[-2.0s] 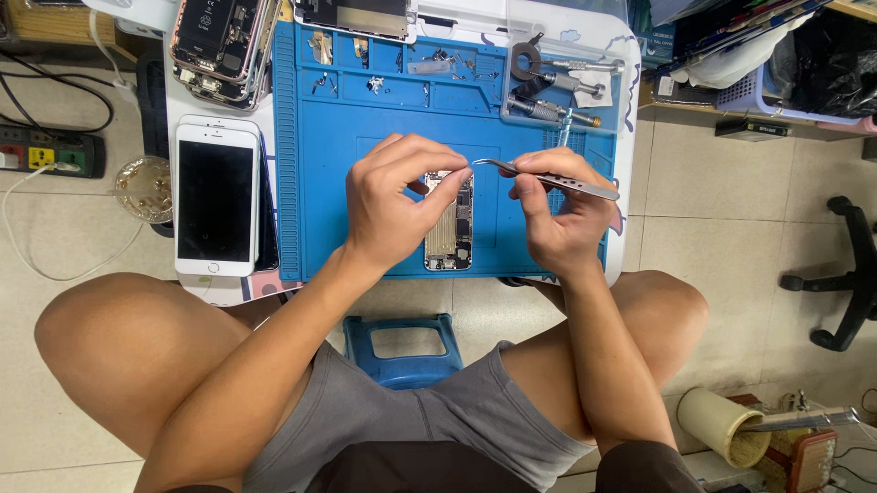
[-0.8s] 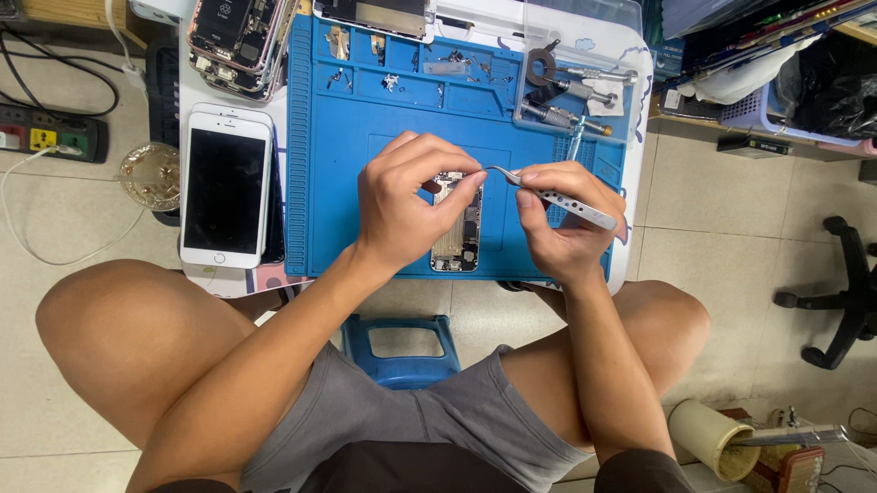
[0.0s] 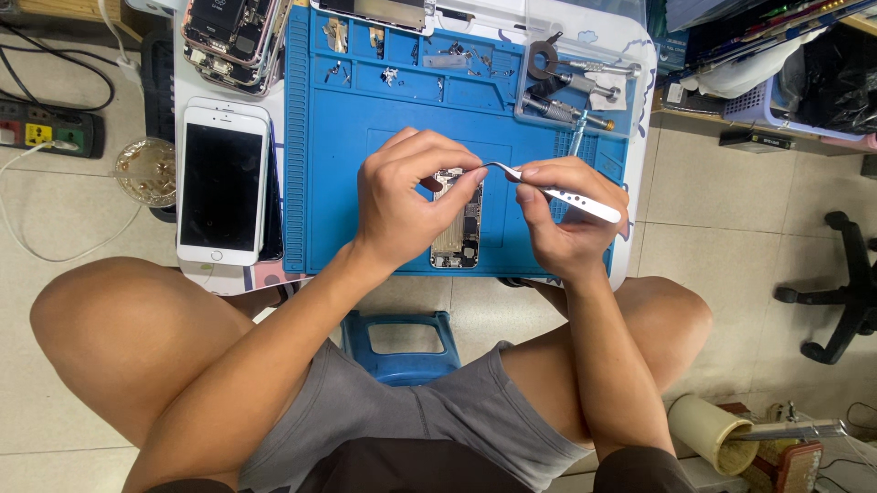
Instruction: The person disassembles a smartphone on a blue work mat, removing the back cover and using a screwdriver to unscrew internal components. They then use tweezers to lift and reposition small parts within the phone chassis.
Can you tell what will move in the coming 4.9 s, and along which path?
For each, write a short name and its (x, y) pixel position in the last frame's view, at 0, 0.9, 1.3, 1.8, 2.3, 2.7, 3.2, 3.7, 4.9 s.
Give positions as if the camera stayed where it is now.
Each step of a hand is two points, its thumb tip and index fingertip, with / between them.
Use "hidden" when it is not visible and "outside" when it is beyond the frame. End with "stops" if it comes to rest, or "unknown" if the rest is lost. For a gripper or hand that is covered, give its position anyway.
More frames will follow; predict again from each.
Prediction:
curved metal tweezers: (554, 192) (549, 137) (534, 133) (529, 129) (539, 137) (518, 200) (511, 202) (511, 201) (523, 148)
tiny metal bracket: hidden hidden hidden hidden hidden hidden (480, 175) (479, 174) (492, 125)
left hand: (478, 166)/(482, 168) (457, 187)/(455, 196) (457, 197)/(454, 179) (445, 218)/(451, 187) (456, 218)/(460, 176) stops
right hand: (520, 179)/(524, 180) (533, 128)/(527, 126) (515, 123)/(507, 122) (513, 122)/(508, 119) (525, 128)/(518, 128) (495, 184)/(500, 184) (491, 185)/(493, 184) (491, 187)/(492, 187) (512, 136)/(508, 138)

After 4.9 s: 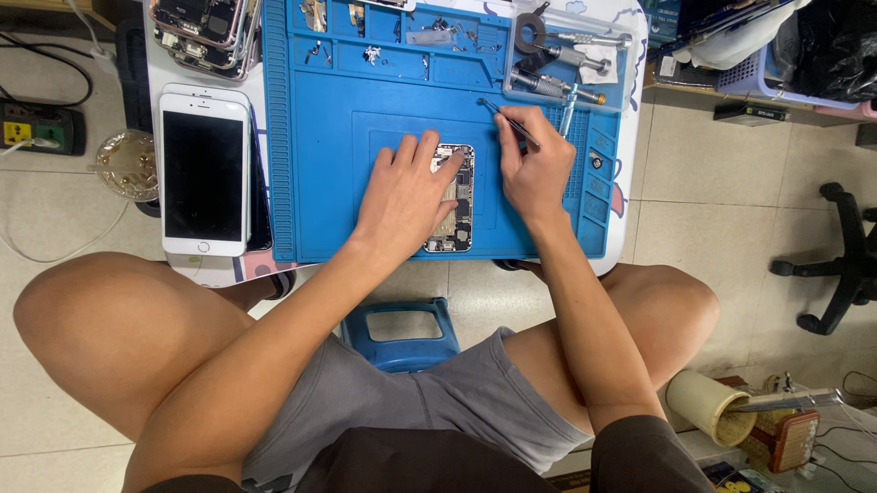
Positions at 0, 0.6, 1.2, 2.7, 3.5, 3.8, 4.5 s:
curved metal tweezers: (514, 125) (510, 112) (511, 101) (513, 95) (515, 104) stops
right hand: (502, 112)/(499, 115) (497, 104)/(497, 106) (496, 100)/(498, 97) (497, 94)/(496, 93) (500, 100)/(500, 99) (500, 105)/(499, 107) (508, 101)/(503, 104)

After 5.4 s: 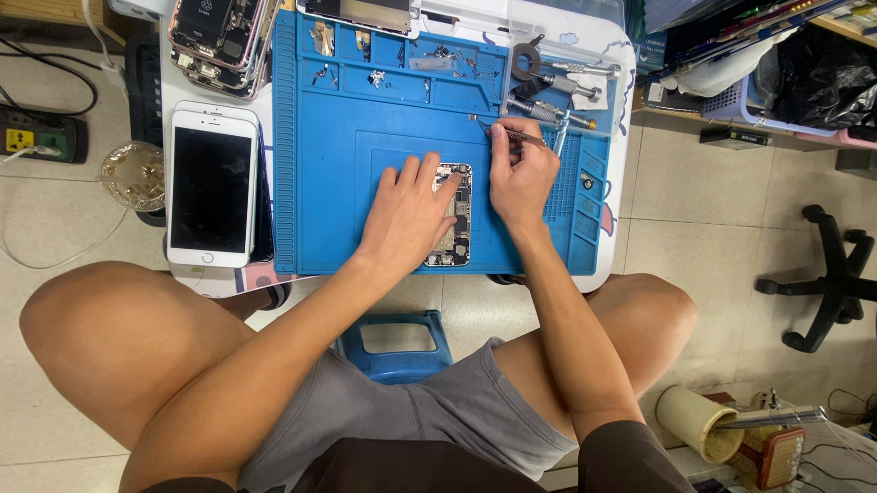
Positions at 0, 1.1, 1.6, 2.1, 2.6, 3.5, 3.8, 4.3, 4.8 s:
curved metal tweezers: (513, 133) (519, 134) (516, 134) (517, 134) (521, 156) (511, 184) (499, 181) (489, 193) (480, 193)
right hand: (502, 125)/(497, 127) (508, 124)/(502, 128) (506, 122)/(500, 126) (506, 122)/(501, 126) (508, 139)/(503, 132) (514, 198)/(517, 166) (503, 178)/(488, 174) (478, 185)/(482, 192) (476, 191)/(481, 193)

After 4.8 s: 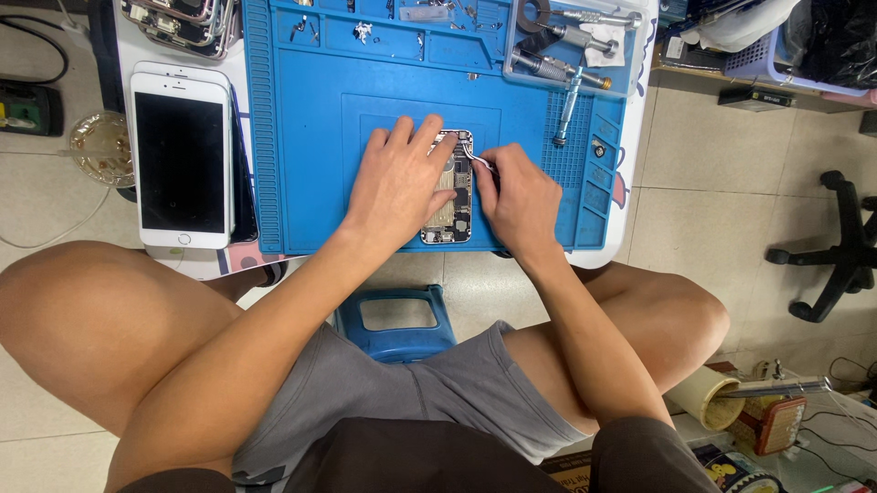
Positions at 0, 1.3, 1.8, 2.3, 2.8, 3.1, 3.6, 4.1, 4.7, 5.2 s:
curved metal tweezers: (482, 163) (502, 134) (500, 137) (498, 139) (499, 140) (498, 141) (505, 134) stops
left hand: (450, 193)/(451, 141) (447, 193)/(446, 142) (448, 193)/(444, 142) (448, 193)/(445, 143) (447, 194)/(443, 143) (447, 195)/(442, 144) (446, 194)/(443, 142) (455, 172)/(463, 124) (461, 136)/(464, 113) (456, 130)/(463, 107)
right hand: (478, 160)/(484, 163) (491, 128)/(488, 130) (483, 137)/(481, 133) (482, 133)/(480, 134) (482, 133)/(479, 134) (482, 133)/(479, 134) (492, 129)/(489, 127) (490, 129)/(484, 122) (495, 131)/(491, 122) (490, 130)/(485, 126)

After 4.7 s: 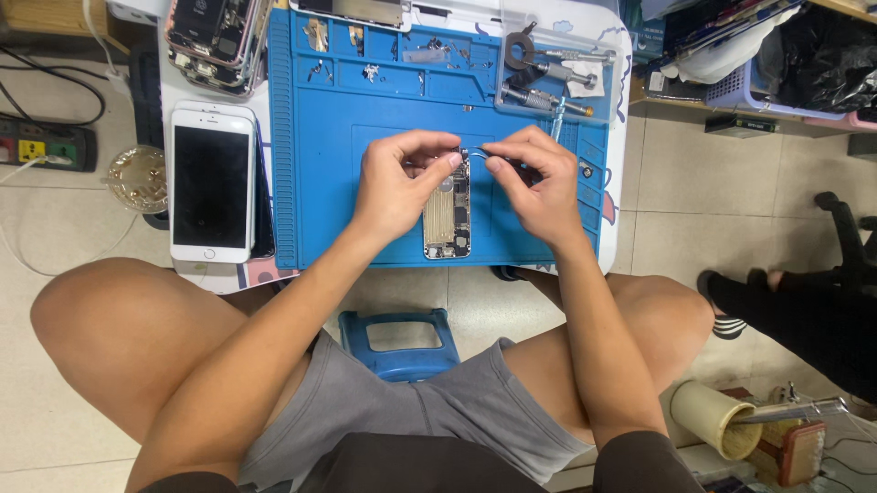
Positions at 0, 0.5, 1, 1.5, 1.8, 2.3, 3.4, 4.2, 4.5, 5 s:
curved metal tweezers: (499, 159) (495, 156) (505, 135) stops
small black phone camera module: (460, 152) (456, 149) (469, 120) stops
left hand: (458, 160)/(460, 139) (453, 154)/(459, 134) (438, 202)/(435, 155) (435, 211)/(434, 159) stops
right hand: (488, 154)/(484, 146) (484, 155)/(479, 151) (500, 128)/(497, 126) (497, 122)/(493, 118) (495, 121)/(493, 116) (493, 122)/(490, 117) (486, 132)/(484, 130) (488, 134)/(487, 131) (485, 131)/(483, 129) (494, 130)/(492, 117)

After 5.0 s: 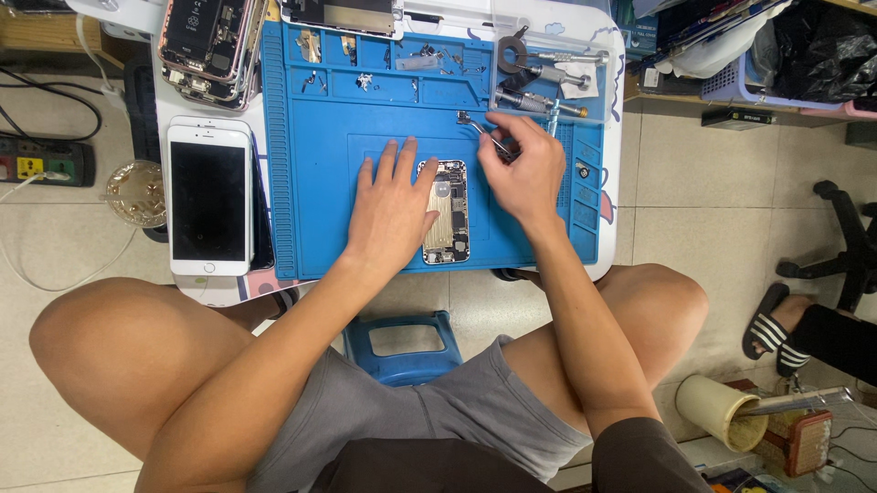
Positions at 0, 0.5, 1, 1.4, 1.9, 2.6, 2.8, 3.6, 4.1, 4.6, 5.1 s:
curved metal tweezers: (495, 140) (527, 140) (544, 145) stops
silver-blue precision screwdriver: (552, 119) (552, 119) (552, 119) (552, 119) (551, 132) (553, 135) (572, 139) (521, 144) (497, 139) (472, 144) (468, 145)
left hand: (434, 215)/(433, 163) (433, 214)/(439, 172) (436, 212)/(441, 167) (438, 211)/(447, 165) (438, 212)/(447, 167) (437, 211)/(448, 174) (438, 211)/(447, 173) (439, 211)/(447, 168) (450, 222)/(447, 175) stops
right hand: (488, 133)/(486, 120) (525, 138)/(529, 121) (558, 124)/(577, 118) (563, 133)/(564, 138) (553, 126)/(550, 114) (523, 138)/(536, 151) (544, 142)/(555, 156) (513, 140)/(502, 134) (484, 145)/(491, 126) (461, 148)/(483, 113) (457, 151)/(477, 119)

